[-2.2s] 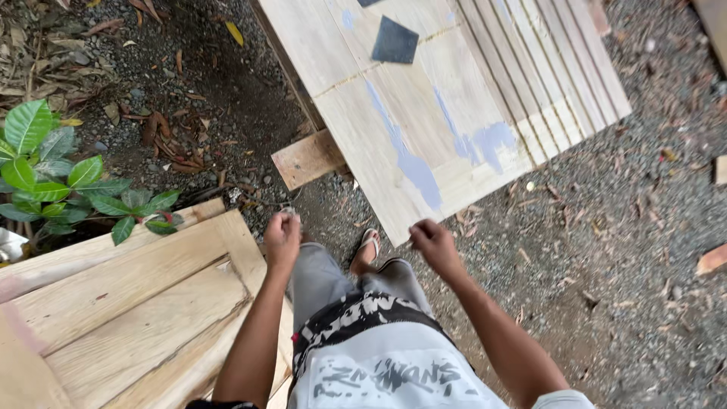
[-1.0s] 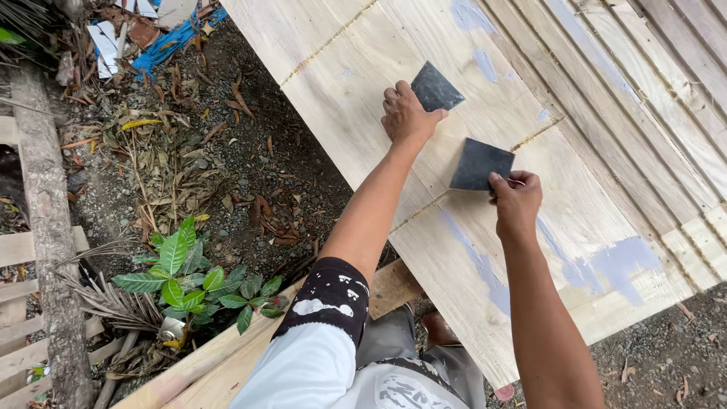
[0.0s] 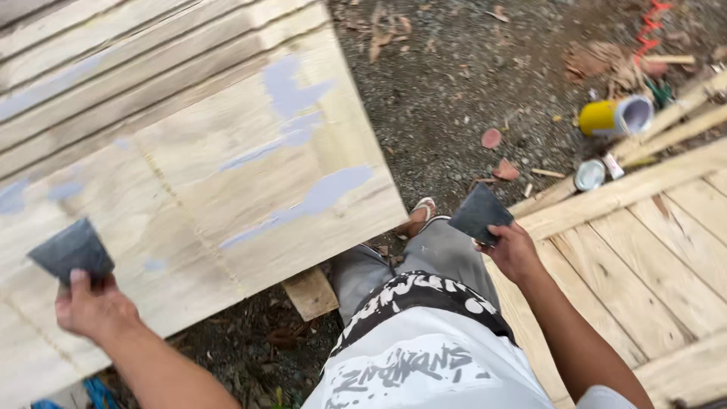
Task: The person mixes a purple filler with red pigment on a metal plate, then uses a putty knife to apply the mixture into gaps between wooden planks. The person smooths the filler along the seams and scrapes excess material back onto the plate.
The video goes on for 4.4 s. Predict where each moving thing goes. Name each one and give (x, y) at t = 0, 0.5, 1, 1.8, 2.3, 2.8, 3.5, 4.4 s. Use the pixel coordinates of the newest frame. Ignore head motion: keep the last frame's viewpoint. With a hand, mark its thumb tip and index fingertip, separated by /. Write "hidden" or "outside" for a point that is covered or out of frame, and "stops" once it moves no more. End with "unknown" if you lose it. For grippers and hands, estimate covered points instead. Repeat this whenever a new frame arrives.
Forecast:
square metal scraper blade: (480, 214) (594, 215) (692, 183) outside outside (663, 136) (654, 132) (677, 138)
square metal scraper blade: (73, 253) (521, 232) (679, 212) outside outside (660, 121) (648, 120) (669, 127)
white tube of red pigment: (613, 166) (613, 166) (613, 166) (613, 166) (613, 166) (613, 166) (619, 166) (615, 207)
left hand: (79, 269)/(70, 261) (499, 215)/(510, 214) (672, 192)/(670, 190) outside outside (673, 111)/(663, 110) (664, 112)/(672, 103) (666, 169)/(660, 177)
right hand: (492, 228)/(490, 220) (595, 235)/(590, 230) (682, 200)/(672, 201) (683, 135)/(678, 127) (652, 179)/(647, 175) (651, 181)/(645, 178) (623, 166)/(618, 175) (614, 213)/(612, 213)

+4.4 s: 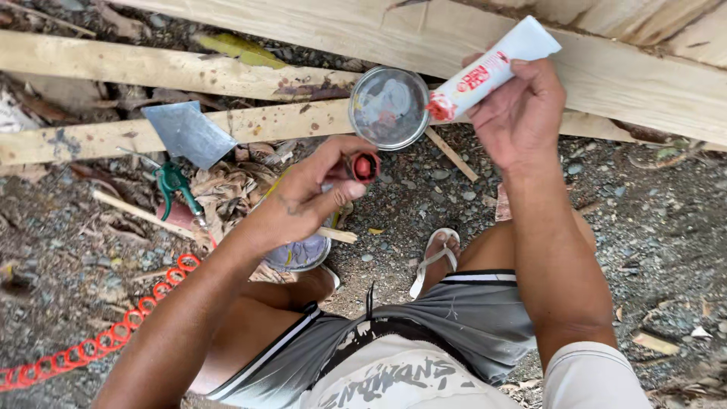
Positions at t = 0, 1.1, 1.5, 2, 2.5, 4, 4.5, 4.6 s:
white tube of red pigment: (493, 70) (505, 78) (496, 79) (478, 76) (436, 110) (434, 125) (447, 108) (454, 116)
small black tube cap: (362, 167) (342, 162) (338, 150) (319, 146) (308, 135) (294, 128) (283, 118) (287, 124)
left hand: (365, 186)/(372, 146) (337, 174)/(344, 133) (339, 165)/(340, 131) (306, 161)/(306, 129) (285, 156)/(279, 124) (275, 135)/(267, 99) (262, 132)/(254, 101) (266, 128)/(255, 93)
right hand: (522, 58)/(500, 43) (529, 67)/(511, 64) (522, 63)/(498, 57) (488, 71)/(490, 60) (414, 110)/(430, 91) (419, 127)/(444, 111) (437, 118)/(452, 107) (449, 111)/(468, 103)

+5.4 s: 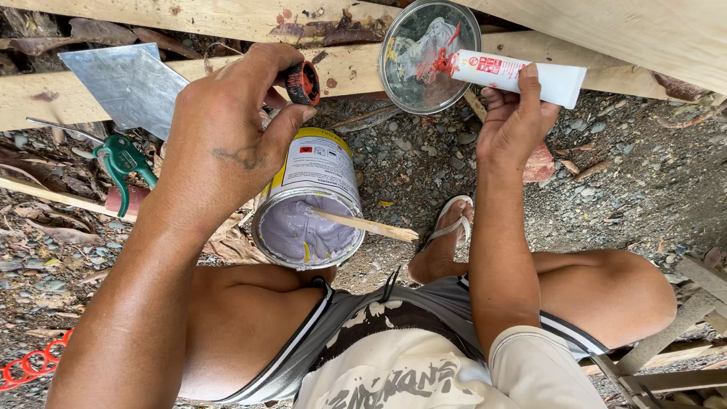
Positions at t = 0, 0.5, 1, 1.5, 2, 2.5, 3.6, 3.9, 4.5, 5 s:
square metal scraper blade: (125, 89) (125, 89) (125, 89) (125, 89) (125, 89) (125, 89) (148, 87) (150, 84) (178, 183) (218, 187)
white tube of red pigment: (518, 76) (494, 84) (510, 109) (495, 111) (286, 45) (276, 22) stops
small black tube cap: (302, 83) (317, 88) (413, 94) (400, 108) (233, 96) (277, 94) (284, 80) stops
wooden stirring stick: (365, 225) (365, 225) (365, 225) (365, 225) (365, 225) (365, 225) (365, 225) (338, 208) (311, 218) (323, 206)
left hand: (307, 112)/(296, 60) (316, 117)/(309, 68) (409, 121)/(418, 84) (397, 129)/(403, 97) (247, 113)/(222, 95) (289, 114)/(257, 94) (157, 137)/(166, 149) (174, 125)/(174, 137) (174, 215)/(168, 200) (204, 213)/(206, 183)
right hand: (535, 71)/(536, 69) (526, 82)/(510, 79) (555, 107)/(540, 101) (510, 107)/(515, 98) (288, 25)/(294, 23) (268, 11)/(280, 23) (305, 180)/(322, 153) (347, 230)/(355, 194) (350, 268)/(335, 241) (346, 226)/(348, 215)

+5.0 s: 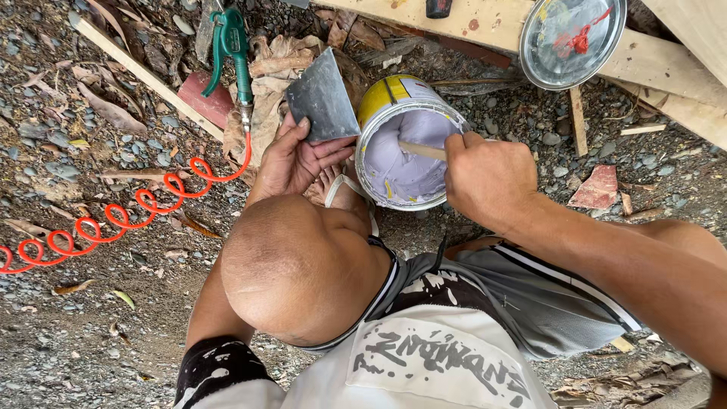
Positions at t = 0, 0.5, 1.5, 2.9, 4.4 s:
square metal scraper blade: (323, 100) (299, 83) (364, 96) (432, 138) (490, 105)
wooden stirring stick: (424, 151) (453, 163) (631, 238) (588, 180) (660, 141)
left hand: (304, 119)/(309, 94) (284, 109)/(288, 100) (323, 101)/(333, 109) (375, 131)/(413, 105) (421, 130)/(468, 69)
right hand: (457, 169)/(464, 158) (484, 180)/(486, 172) (689, 263)/(708, 251) outside outside

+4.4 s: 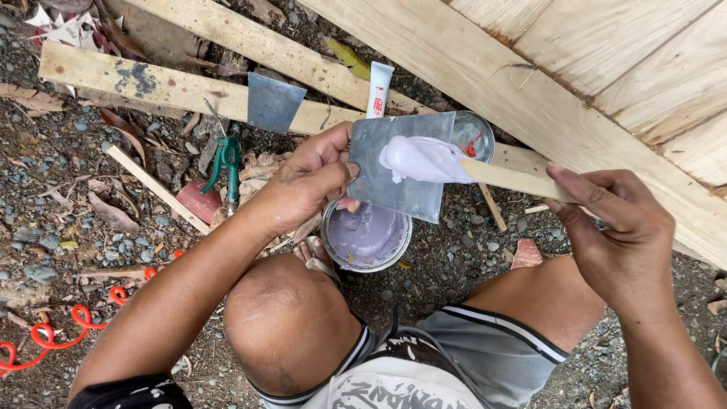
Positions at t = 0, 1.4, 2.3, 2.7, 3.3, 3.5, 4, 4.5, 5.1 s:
square metal scraper blade: (401, 164) (392, 164) (381, 145) (371, 154) (371, 170) (365, 168) (332, 138) (232, 181) (210, 148)
wooden stirring stick: (500, 176) (490, 197) (464, 213) (497, 204) (477, 215) (486, 229) (406, 241) (415, 250) (415, 250)
left hand: (358, 170)/(381, 140) (362, 166)/(380, 146) (353, 155)/(368, 138) (344, 158)/(362, 142) (333, 164)/(355, 146) (330, 163)/(350, 145) (299, 142)/(316, 127) (203, 200)/(212, 174) (183, 171)/(189, 144)
right hand: (555, 203)/(558, 170) (543, 226)/(544, 205) (517, 246)/(514, 220) (548, 239)/(540, 217) (542, 243)/(555, 263) (550, 245)/(545, 267) (447, 265)/(446, 254) (315, 107)/(328, 84) (305, 89)/(307, 82)

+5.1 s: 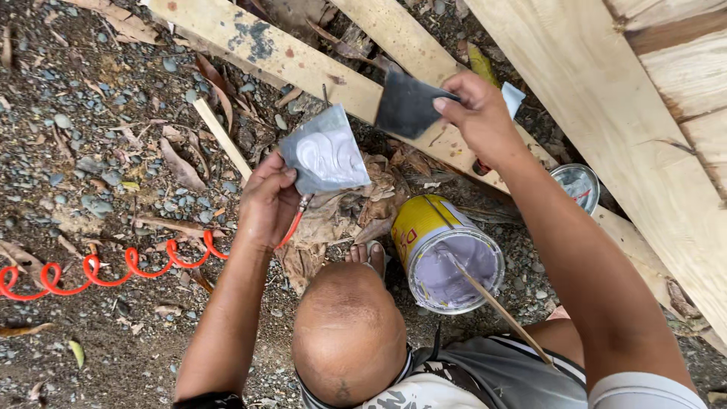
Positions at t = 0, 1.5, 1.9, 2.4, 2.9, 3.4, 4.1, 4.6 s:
square metal scraper blade: (411, 106) outside (706, 312) (703, 316) (668, 307) (617, 241) (603, 227) (634, 250)
square metal scraper blade: (325, 152) (527, 85) (573, 150) (569, 211) (559, 190) (543, 180) stops
left hand: (293, 172)/(303, 141) (477, 118)/(497, 86) (537, 155)/(562, 127) (557, 190)/(572, 186) (545, 177)/(561, 169) (528, 168)/(540, 163) (525, 163)/(538, 157) (529, 166)/(544, 160)
right hand: (435, 105)/(439, 98) outside outside/(714, 277) (694, 323)/(715, 313) (675, 316)/(695, 307) (623, 243)/(615, 234) (606, 234)/(599, 227) (639, 251)/(639, 251)

